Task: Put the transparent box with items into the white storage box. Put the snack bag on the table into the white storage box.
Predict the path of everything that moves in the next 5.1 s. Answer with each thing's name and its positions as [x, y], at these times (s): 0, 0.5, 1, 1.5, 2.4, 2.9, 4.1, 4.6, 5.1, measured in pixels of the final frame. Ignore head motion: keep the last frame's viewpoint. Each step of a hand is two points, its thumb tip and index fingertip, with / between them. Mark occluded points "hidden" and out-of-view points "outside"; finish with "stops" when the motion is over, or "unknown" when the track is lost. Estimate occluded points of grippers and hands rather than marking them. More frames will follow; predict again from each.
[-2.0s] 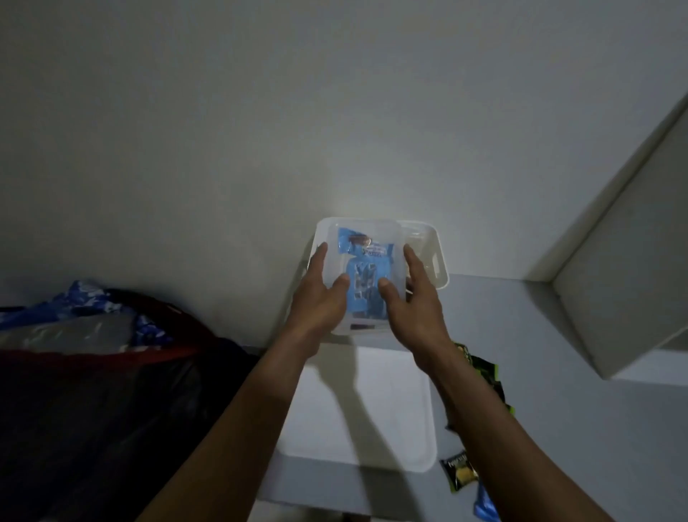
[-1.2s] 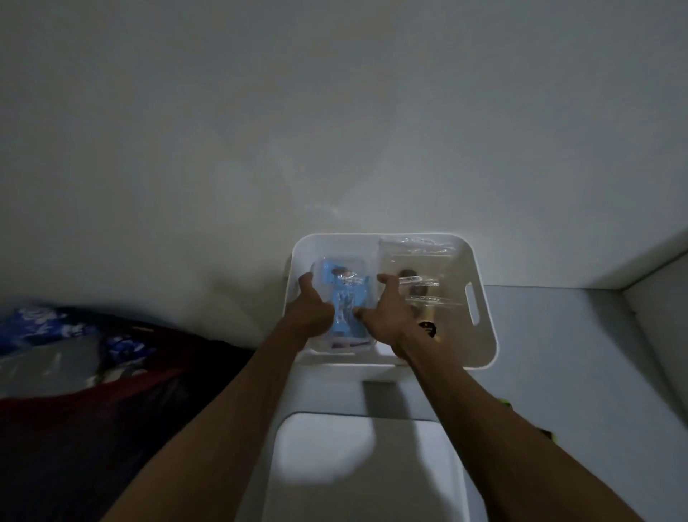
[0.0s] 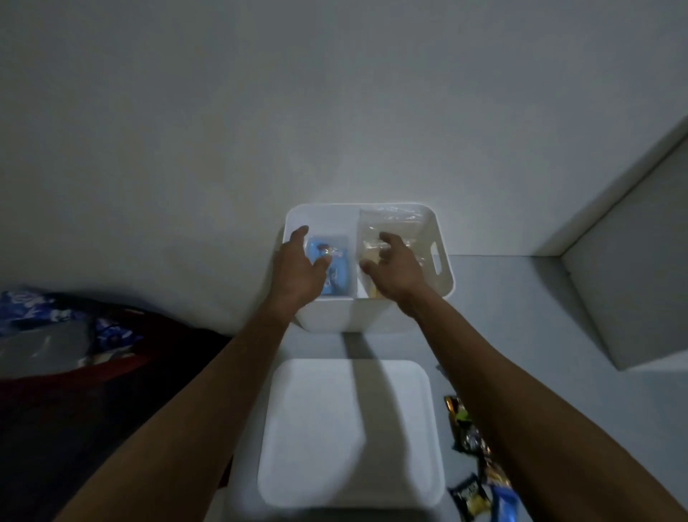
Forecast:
bunch of blue, orange and black snack packets: [480, 484] [480, 484] [454, 453] [439, 440] [455, 439] [449, 418] [362, 263] hidden hidden
bunch of black-green and orange snack packets: hidden [517, 447] [516, 427] [527, 427] [548, 433] [569, 432] [414, 272] hidden hidden
left hand: [328, 255]/[305, 226] [417, 440]/[392, 405] [536, 509]/[491, 462] [522, 472]/[486, 429] [518, 442]/[504, 423] [523, 428]/[502, 401] [394, 249]/[371, 232] [399, 254]/[379, 244] [475, 374]/[452, 353]
right hand: [361, 262]/[381, 235] [538, 447]/[557, 422] [521, 439]/[517, 400] [537, 446]/[522, 422] [543, 428]/[548, 406] [565, 417]/[566, 389] [414, 242]/[421, 227] [462, 256]/[460, 247] [504, 351]/[497, 336]

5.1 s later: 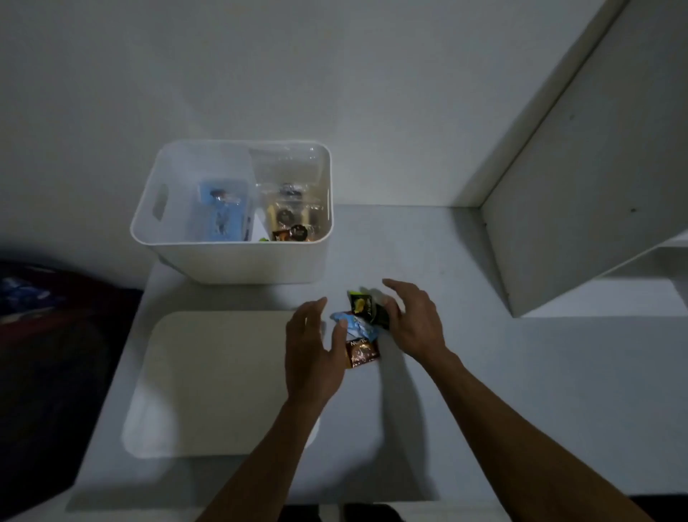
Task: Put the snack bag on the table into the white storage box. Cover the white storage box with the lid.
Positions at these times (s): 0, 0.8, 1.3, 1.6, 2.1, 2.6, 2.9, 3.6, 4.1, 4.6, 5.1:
white storage box lid: [220, 381] [220, 381] [220, 381] [220, 381] [220, 381] [220, 381] [220, 381] [220, 381] [222, 385] [220, 398] [183, 377]
light blue and brown snack packet pair: [358, 338] [365, 332] [369, 328] [363, 329] [308, 271] [270, 185] [267, 199] [260, 230] [260, 230] hidden hidden
black-green snack packet pair: [369, 309] [408, 311] [411, 309] [414, 320] [379, 259] [302, 190] [288, 227] [288, 227] hidden hidden hidden
left hand: [341, 320]/[325, 299] [385, 329]/[364, 318] [388, 320]/[372, 320] [386, 322]/[367, 325] [306, 247]/[306, 252] [258, 153]/[262, 171] [259, 183]/[268, 197] [227, 353]/[206, 332] [168, 399]/[134, 380] [168, 408]/[131, 393] [113, 395]/[77, 361]
right hand: [388, 298]/[386, 283] [398, 312]/[410, 311] [406, 301]/[417, 287] [409, 310]/[421, 295] [368, 241]/[378, 225] [290, 156]/[303, 152] [319, 175]/[321, 173] [322, 336]/[333, 316] [294, 396]/[324, 375] [293, 400]/[326, 387] [272, 407]/[332, 384]

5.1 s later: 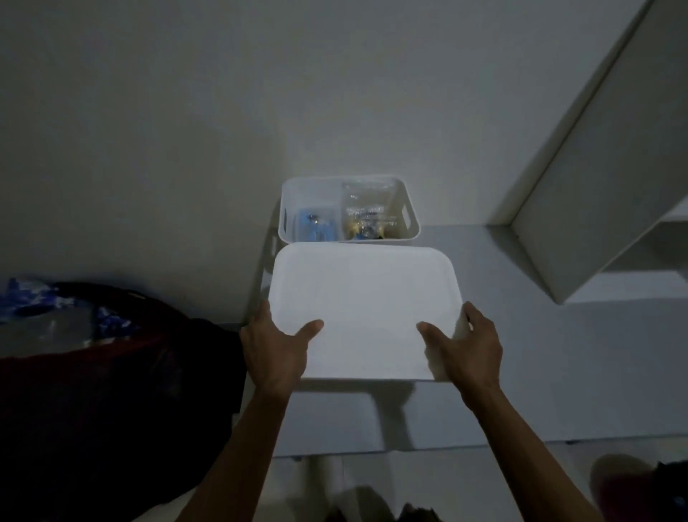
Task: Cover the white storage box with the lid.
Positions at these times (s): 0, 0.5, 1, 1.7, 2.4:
white storage box lid: [365, 311] [358, 235] [347, 208] stops
left hand: [326, 321]/[286, 309] [328, 249]/[269, 228] [325, 221]/[277, 207] [320, 216]/[279, 207] [310, 214]/[277, 206]
right hand: [428, 325]/[460, 316] [409, 244]/[450, 227] [388, 211]/[420, 201] stops

